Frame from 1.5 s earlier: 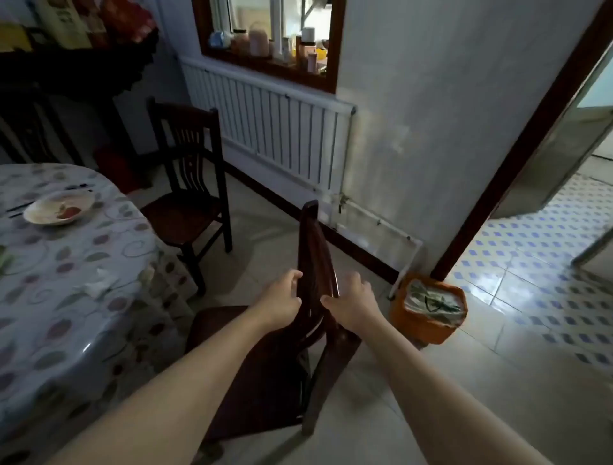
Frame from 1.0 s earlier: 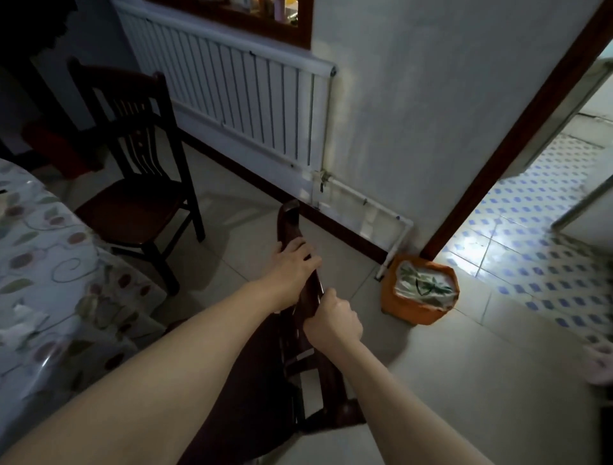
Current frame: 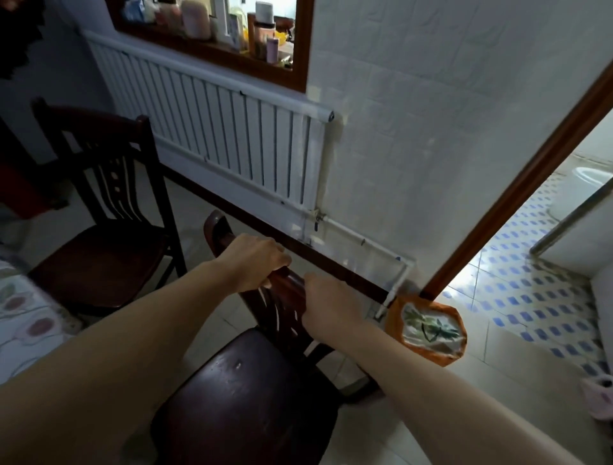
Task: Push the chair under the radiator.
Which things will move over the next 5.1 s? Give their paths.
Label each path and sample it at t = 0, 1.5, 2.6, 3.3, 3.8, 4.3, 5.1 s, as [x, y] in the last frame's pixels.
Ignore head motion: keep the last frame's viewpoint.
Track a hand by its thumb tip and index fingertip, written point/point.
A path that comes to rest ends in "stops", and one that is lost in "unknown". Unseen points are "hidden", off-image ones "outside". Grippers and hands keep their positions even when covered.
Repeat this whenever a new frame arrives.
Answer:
dark wooden dining chair: [283, 350] [376, 193] [373, 186] [373, 186] hidden hidden hidden
dark wooden dining chair: [120, 228] [120, 228] [120, 228] [120, 228] [120, 228] [124, 227] [131, 236]
left hand: [270, 282]/[282, 263] [375, 156]/[377, 150] [355, 157]/[360, 142] [222, 155]/[216, 132] [119, 150]/[109, 125] [84, 124]/[80, 104] [89, 116]/[93, 118]
right hand: [302, 307]/[305, 288] [410, 157]/[404, 155] [374, 162]/[375, 153] [246, 162]/[247, 143] [156, 151]/[157, 136] [109, 121]/[104, 102] [110, 129]/[114, 124]

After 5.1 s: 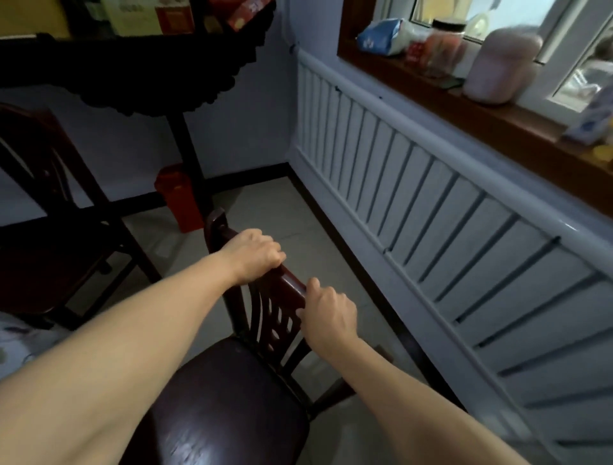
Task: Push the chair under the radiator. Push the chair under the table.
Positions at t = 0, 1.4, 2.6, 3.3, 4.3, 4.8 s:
dark wooden dining chair: [261, 364] [439, 362] [384, 357] [384, 357] hidden hidden
left hand: [273, 257]/[277, 259] [558, 266]/[557, 265] [476, 297]/[481, 263] [136, 334]/[128, 284] [19, 180]/outside outside
right hand: [299, 301]/[309, 288] [590, 327]/[598, 304] [497, 344]/[510, 292] [201, 341]/[216, 279] [54, 174]/[52, 134] [13, 126]/[12, 93]

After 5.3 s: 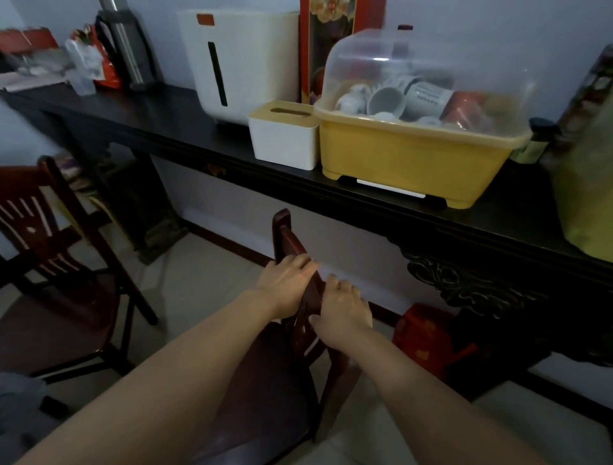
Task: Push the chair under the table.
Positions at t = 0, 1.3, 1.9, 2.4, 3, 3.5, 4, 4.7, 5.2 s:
dark wooden dining chair: [292, 350] [296, 372] [450, 464] outside outside outside outside outside outside
left hand: [292, 291]/[317, 255] [275, 294]/[274, 303] [565, 446]/outside outside unknown
right hand: [309, 315]/[332, 275] [282, 361]/[283, 338] outside unknown

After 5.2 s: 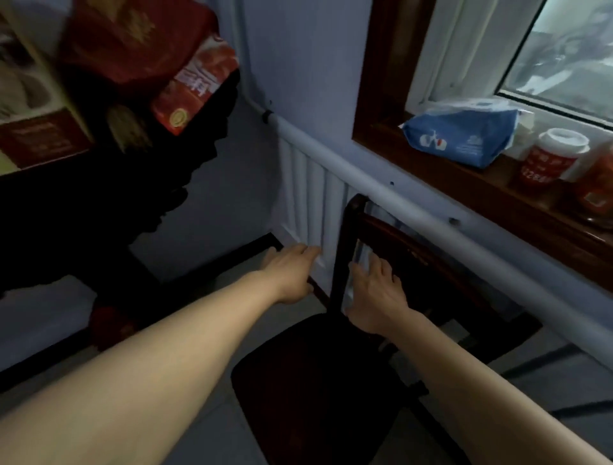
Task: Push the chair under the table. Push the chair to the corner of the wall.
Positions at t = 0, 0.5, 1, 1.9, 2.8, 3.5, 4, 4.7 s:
left hand: [314, 284]/[322, 242] [51, 351]/[38, 297] outside unknown
right hand: [342, 305]/[352, 260] [113, 356]/[94, 300] outside unknown

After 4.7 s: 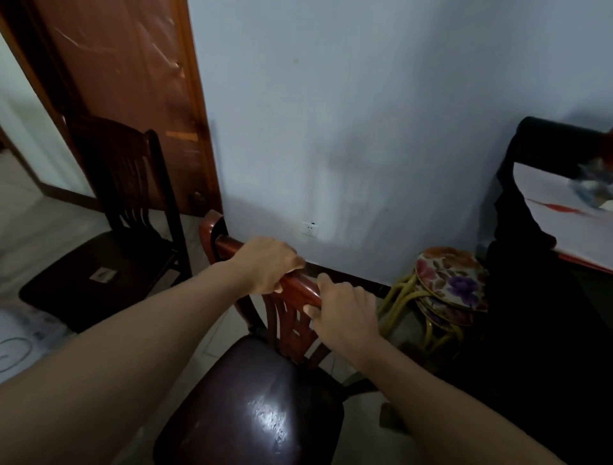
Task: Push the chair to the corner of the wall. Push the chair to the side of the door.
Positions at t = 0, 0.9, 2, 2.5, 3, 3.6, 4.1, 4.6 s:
dark wooden dining chair: [283, 364] [354, 243] [362, 235] [358, 236] [373, 203] stops
dark wooden chair with seat sticker: [129, 240] [129, 240] [129, 240] [129, 240] [129, 240] [129, 240] [129, 240] [136, 220]
left hand: [283, 284]/[294, 268] [365, 169]/[366, 163] [381, 153]/[390, 150] [378, 158]/[386, 146] [327, 156]/[328, 136] [182, 159]/[175, 129] [111, 153]/[106, 126] [110, 138]/[111, 113]
right hand: [300, 300]/[315, 285] [385, 178]/[389, 168] [396, 164]/[401, 159] [393, 167]/[399, 157] [341, 162]/[347, 137] [204, 165]/[208, 134] [135, 148]/[135, 114] [121, 138]/[125, 114]

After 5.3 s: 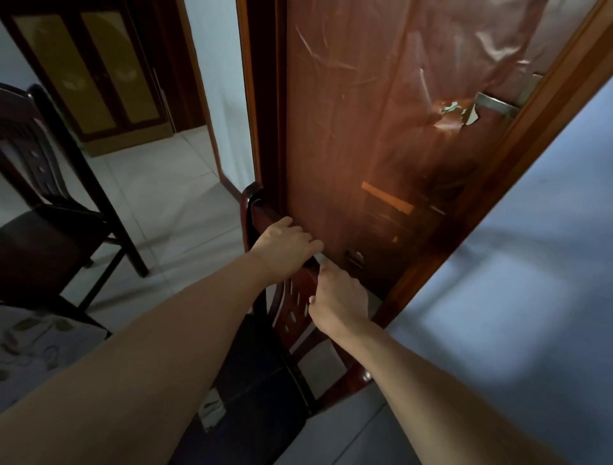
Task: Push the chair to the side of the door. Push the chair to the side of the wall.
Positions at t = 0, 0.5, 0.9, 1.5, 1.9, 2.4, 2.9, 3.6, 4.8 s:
dark wooden chair with seat sticker: [278, 350] [299, 383] [382, 398] [451, 388] [446, 379] [441, 389] [430, 383] [430, 383] hidden
left hand: [302, 249]/[313, 247] [317, 304]/[325, 311] [448, 342]/[477, 330] [604, 323]/outside [602, 307]/[600, 290] [592, 324]/[607, 294] [569, 362]/[590, 304] [319, 332]/[321, 254] [23, 183]/outside
right hand: [310, 291]/[319, 262] [324, 372]/[338, 333] [495, 408]/[501, 363] outside outside outside [606, 391]/outside [365, 348]/[381, 275] [72, 176]/[69, 135]

